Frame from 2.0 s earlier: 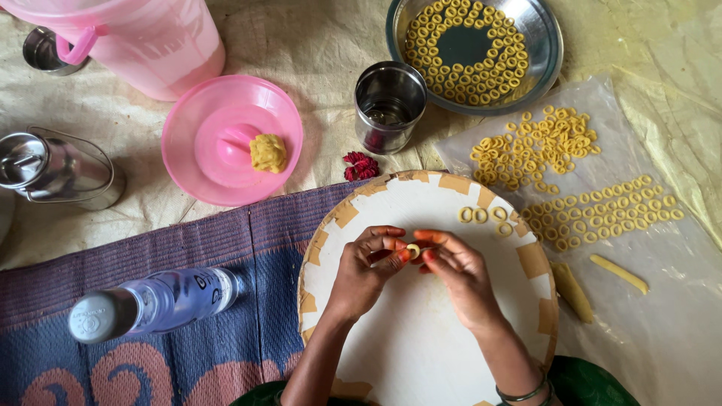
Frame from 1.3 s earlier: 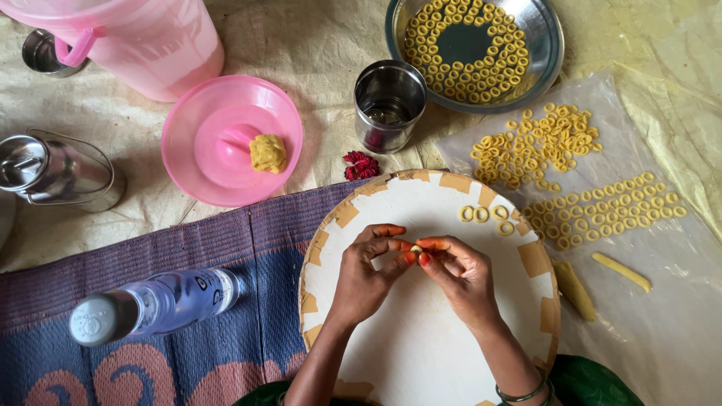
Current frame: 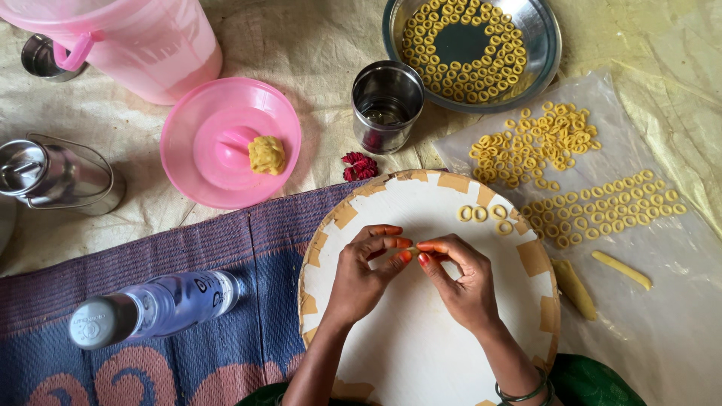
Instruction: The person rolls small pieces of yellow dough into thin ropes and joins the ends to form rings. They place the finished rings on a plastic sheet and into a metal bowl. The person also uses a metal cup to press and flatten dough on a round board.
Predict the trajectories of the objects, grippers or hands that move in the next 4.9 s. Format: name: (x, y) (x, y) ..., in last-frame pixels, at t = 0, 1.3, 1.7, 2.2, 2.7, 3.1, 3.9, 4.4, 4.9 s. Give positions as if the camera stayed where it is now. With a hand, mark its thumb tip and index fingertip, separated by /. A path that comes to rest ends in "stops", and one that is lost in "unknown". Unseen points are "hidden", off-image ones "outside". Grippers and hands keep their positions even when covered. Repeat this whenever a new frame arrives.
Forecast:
yellow dough ring: (413, 250) (414, 252) (410, 249) (414, 250) (437, 248) (455, 244) (591, 263) (650, 283) hidden
left hand: (407, 258)/(408, 246) (414, 265)/(412, 255) (406, 257)/(407, 259) (407, 261)/(410, 248) (406, 258)/(398, 251) (398, 250)/(397, 248) (408, 250)/(392, 224) (424, 255)/(392, 221) (420, 257)/(391, 225)
right hand: (422, 257)/(421, 247) (421, 260)/(415, 243) (507, 243)/(462, 255) (431, 247)/(407, 237) (444, 242)/(430, 229) (460, 238)/(448, 227) (596, 257)/(608, 248) (662, 281)/(656, 275) (537, 236)/(541, 227)

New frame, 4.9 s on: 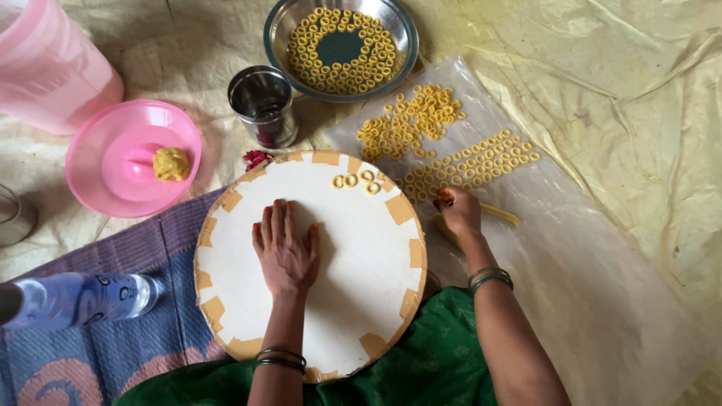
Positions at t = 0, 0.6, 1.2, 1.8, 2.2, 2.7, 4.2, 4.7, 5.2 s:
yellow dough ring: (367, 176) (367, 176) (367, 176) (367, 176) (367, 176) (367, 176) (434, 204) (430, 203) hidden
thick yellow dough log: (447, 231) (447, 231) (447, 231) (447, 231) (447, 231) (466, 231) (484, 238) stops
right hand: (436, 201)/(439, 193) (438, 199)/(438, 192) (441, 203)/(438, 198) (441, 204)/(442, 200) (447, 218)/(459, 214) (474, 240)/(475, 225) (434, 204)/(434, 198) (427, 204)/(428, 199) (412, 193)/(415, 190)

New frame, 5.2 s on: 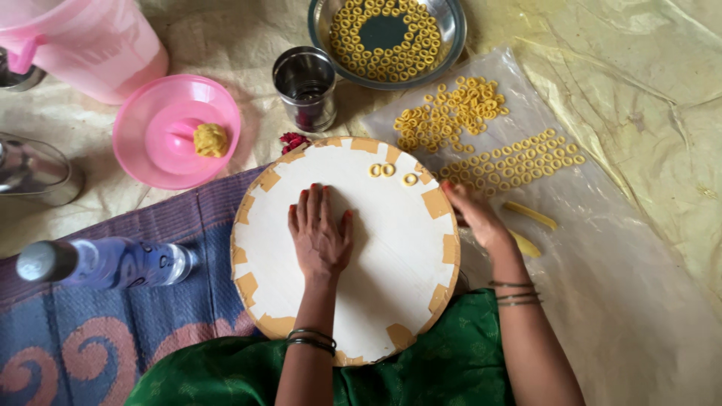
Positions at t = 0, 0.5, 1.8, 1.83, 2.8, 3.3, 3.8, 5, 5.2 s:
yellow dough ring: (388, 170) (388, 170) (388, 170) (388, 170) (388, 170) (388, 170) (351, 178) (450, 210) (450, 210)
yellow dough ring: (411, 179) (411, 179) (368, 193) (368, 193) (454, 206) (451, 207) (451, 207) hidden hidden
round white board with taped edge: (345, 250) (335, 255) (294, 242) stops
left hand: (347, 213)/(322, 187) (335, 217)/(311, 190) (323, 215)/(285, 194) stops
right hand: (448, 187)/(449, 184) (415, 215)/(414, 207) (372, 193)/(368, 178) (372, 193)/(368, 180) (456, 208)/(454, 201) (459, 197)/(457, 193) (358, 180)/(353, 166) (450, 210)/(446, 206) (447, 209)/(447, 206)

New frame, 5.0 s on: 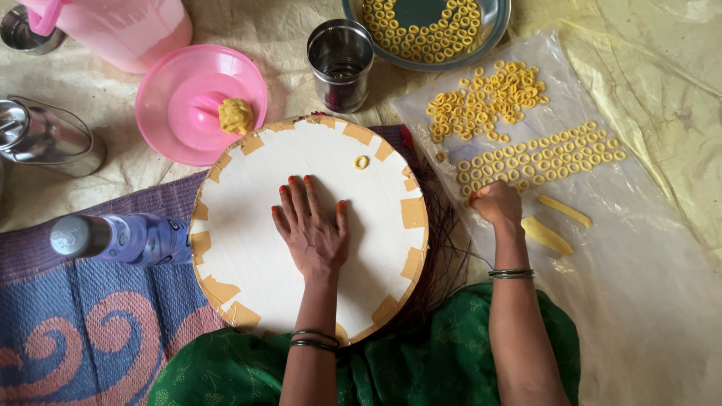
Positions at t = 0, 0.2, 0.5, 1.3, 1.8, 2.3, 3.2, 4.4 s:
yellow dough ring: (362, 162) (362, 162) (362, 162) (461, 168) (466, 191) hidden hidden hidden
thin yellow dough rope: (565, 210) (565, 210) (565, 210) (565, 210) (565, 210) (565, 210) (559, 202) (397, 300)
left hand: (341, 203)/(304, 178) (341, 203)/(305, 178) (343, 202)/(306, 178) (341, 203)/(304, 179) (342, 203)/(304, 179) (341, 202)/(304, 177) (343, 201)/(308, 177) (216, 209)/(231, 198)
right hand: (474, 203)/(470, 199) (471, 202)/(472, 199) (428, 163)/(427, 158) (465, 169)/(465, 160) (465, 193)/(462, 188) (464, 164)/(460, 158) (556, 199)/(557, 193) (320, 278)/(324, 246)

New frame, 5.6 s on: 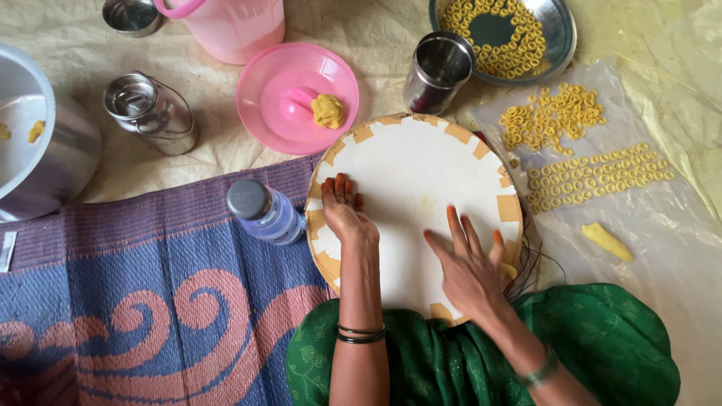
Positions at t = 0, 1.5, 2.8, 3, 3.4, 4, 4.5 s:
blue water bottle with grey cap: (267, 212) (267, 212) (267, 212) (265, 211) (256, 227) (185, 297) (204, 317)
left hand: (324, 189)/(329, 178) (326, 185)/(335, 172) (289, 182)/(194, 219) (300, 196)/(238, 199) (260, 203)/(199, 212) (191, 279)/(93, 313) (340, 261)/(301, 229)
right hand: (460, 270)/(427, 232) (439, 227)/(417, 193) (401, 195)/(401, 184) (399, 197)/(399, 187) (401, 195)/(401, 186) (398, 196)/(398, 187) (395, 193)/(399, 177)

